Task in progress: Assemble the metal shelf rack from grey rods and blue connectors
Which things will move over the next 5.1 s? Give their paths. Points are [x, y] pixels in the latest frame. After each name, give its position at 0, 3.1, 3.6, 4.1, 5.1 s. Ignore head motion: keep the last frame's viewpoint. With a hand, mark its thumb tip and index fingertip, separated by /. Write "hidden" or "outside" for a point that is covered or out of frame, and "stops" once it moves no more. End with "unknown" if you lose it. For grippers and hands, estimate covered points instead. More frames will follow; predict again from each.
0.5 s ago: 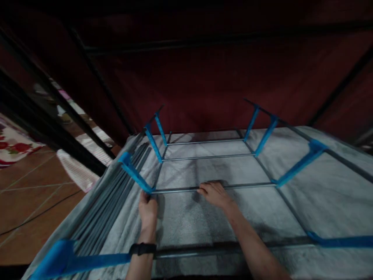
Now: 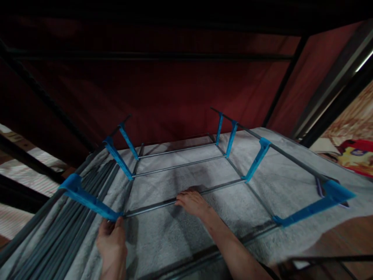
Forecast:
right hand: [175, 204]/[179, 205] [178, 205]/[179, 209] [178, 206]/[178, 206] [181, 209]/[178, 203] [205, 208]/[197, 196]

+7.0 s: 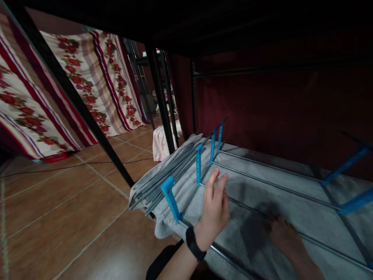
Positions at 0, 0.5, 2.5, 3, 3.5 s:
left hand: [222, 195]/[227, 177] [141, 196]/[144, 192] unknown
right hand: [267, 224]/[269, 217] [267, 222]/[267, 216] [267, 221]/[263, 212] [272, 204]/[264, 199] [296, 197]/[284, 197]

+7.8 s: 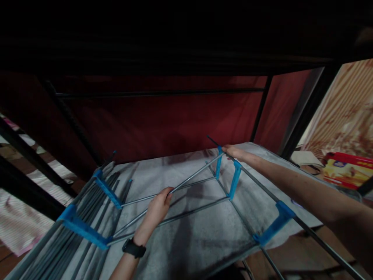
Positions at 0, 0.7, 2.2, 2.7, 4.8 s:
grey metal rod: [174, 190] [168, 172] [156, 168] [156, 167] [174, 165]
left hand: [170, 195]/[174, 191] [200, 157]/[200, 156] [200, 157]/[200, 157] [199, 156]/[199, 160] [95, 182]/[93, 174]
right hand: [222, 149]/[221, 150] [220, 146]/[218, 148] [217, 150]/[217, 150] [216, 150]/[217, 150] [215, 150]/[214, 147]

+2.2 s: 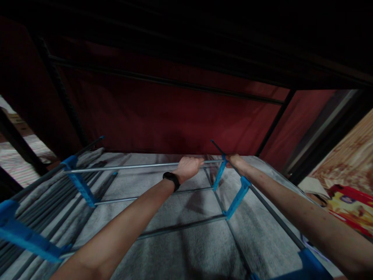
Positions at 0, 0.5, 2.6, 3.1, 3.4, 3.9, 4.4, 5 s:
grey metal rod: [149, 166] [149, 165] [170, 166] [170, 166] [171, 167] [172, 167] [173, 167] [176, 165]
rack frame of grey rods and blue connectors: [157, 245] [158, 246] [157, 264] [152, 266] [147, 268] [149, 262] [155, 254] [157, 253]
left hand: [203, 164]/[202, 164] [203, 163]/[201, 167] [59, 173]/[62, 160] unknown
right hand: [224, 159]/[225, 159] [224, 159]/[225, 160] [222, 158]/[221, 154] [163, 183]/[158, 168] [146, 178]/[142, 168] [121, 176]/[116, 176] [73, 182]/[67, 179] [73, 178]/[69, 177]

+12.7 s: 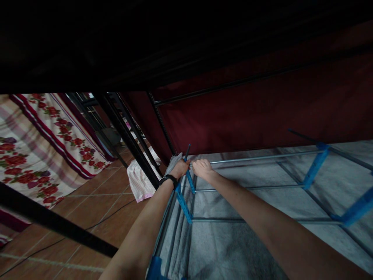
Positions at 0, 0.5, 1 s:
grey metal rod: [254, 159] [243, 159] [241, 158]
right hand: [194, 167]/[194, 166] [239, 161]/[237, 159] [269, 158]/[271, 158]

